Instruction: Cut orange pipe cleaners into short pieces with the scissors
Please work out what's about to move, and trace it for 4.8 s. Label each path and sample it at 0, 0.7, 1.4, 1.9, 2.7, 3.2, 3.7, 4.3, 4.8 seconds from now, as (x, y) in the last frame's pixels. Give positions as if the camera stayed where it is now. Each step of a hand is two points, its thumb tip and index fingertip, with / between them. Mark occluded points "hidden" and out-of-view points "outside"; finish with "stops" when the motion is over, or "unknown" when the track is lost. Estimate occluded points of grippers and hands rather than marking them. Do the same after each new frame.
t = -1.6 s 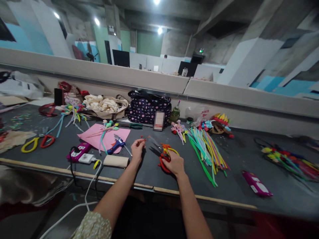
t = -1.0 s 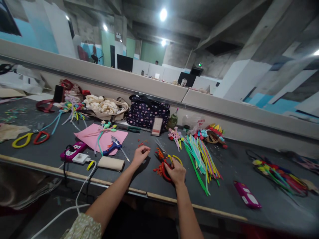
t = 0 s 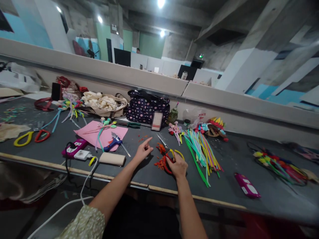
scissors with red and yellow handles: (169, 152) (172, 152) (169, 153) (165, 154) (164, 154) (164, 154) (163, 155) (162, 154) (161, 147)
short orange pipe cleaner piece: hidden (158, 145) (152, 141) (150, 139) (149, 138) (150, 138) (149, 138) (146, 138) (144, 137)
left hand: (153, 149)/(153, 139) (157, 148)/(158, 147) (154, 142)/(154, 143) (152, 140)/(151, 139) (151, 139)/(151, 138) (152, 140)/(151, 139) (151, 140)/(151, 139) (148, 139)/(147, 139) (143, 137)/(143, 137)
right hand: (168, 157)/(173, 152) (170, 155)/(175, 153) (168, 157)/(173, 152) (165, 159)/(170, 153) (164, 160)/(168, 153) (164, 161)/(167, 154) (164, 161)/(167, 155) (163, 160)/(165, 154) (159, 152)/(164, 147)

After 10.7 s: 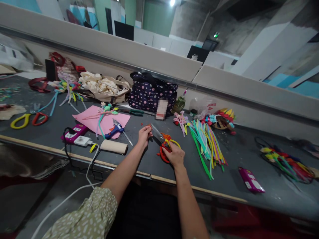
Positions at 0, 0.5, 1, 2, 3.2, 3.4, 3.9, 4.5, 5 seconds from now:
scissors with red and yellow handles: (164, 142) (163, 143) (163, 144) (174, 135) (177, 141) (175, 140) (171, 126) (178, 140) (179, 141)
short orange pipe cleaner piece: (150, 125) (149, 126) (149, 126) (162, 135) hidden hidden hidden hidden hidden
left hand: (152, 128)/(151, 127) (152, 128)/(150, 127) (151, 128)/(150, 127) (162, 137)/(162, 137) (166, 146)/(163, 144) (165, 144)/(163, 144) (162, 145)/(162, 146) (161, 139)/(162, 139) (164, 144)/(165, 144)
right hand: (163, 148)/(168, 141) (163, 148)/(167, 142) (163, 148)/(167, 141) (171, 137)/(176, 137) (176, 143)/(180, 143) (174, 142)/(178, 143) (169, 127)/(173, 129) (177, 144)/(181, 143) (176, 144)/(181, 143)

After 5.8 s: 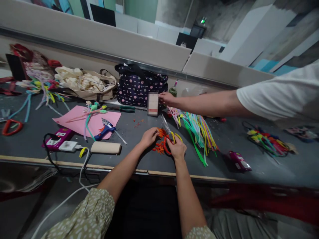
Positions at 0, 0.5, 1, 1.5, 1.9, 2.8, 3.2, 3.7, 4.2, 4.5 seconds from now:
scissors with red and yellow handles: (169, 135) (162, 138) (161, 138) stops
short orange pipe cleaner piece: (158, 131) (148, 122) (147, 122) (145, 122) (146, 122) (145, 122) (144, 122) stops
left hand: (158, 134)/(159, 135) (149, 123)/(149, 123) (148, 123)/(148, 123) (147, 123)/(147, 122) (147, 124)/(146, 122) (147, 124)/(146, 124) (146, 124)/(145, 123) (144, 123)/(143, 123) stops
right hand: (167, 138)/(173, 136) (163, 143)/(166, 136) (161, 144)/(164, 137) (161, 144)/(164, 137) (161, 144)/(165, 136) (160, 144)/(164, 137) (159, 143)/(162, 137) (159, 142)/(163, 135) stops

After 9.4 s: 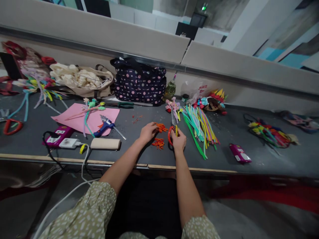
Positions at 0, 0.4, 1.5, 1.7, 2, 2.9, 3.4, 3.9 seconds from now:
scissors with red and yellow handles: (174, 128) (173, 128) (169, 129) (170, 129) (167, 129) (158, 135) stops
short orange pipe cleaner piece: hidden hidden (156, 126) (155, 126) (146, 119) (142, 118) stops
right hand: (172, 130)/(174, 130) (171, 130)/(174, 130) (166, 132)/(170, 130) (167, 131)/(172, 129) (165, 133)/(169, 129) (158, 139)/(160, 132) stops

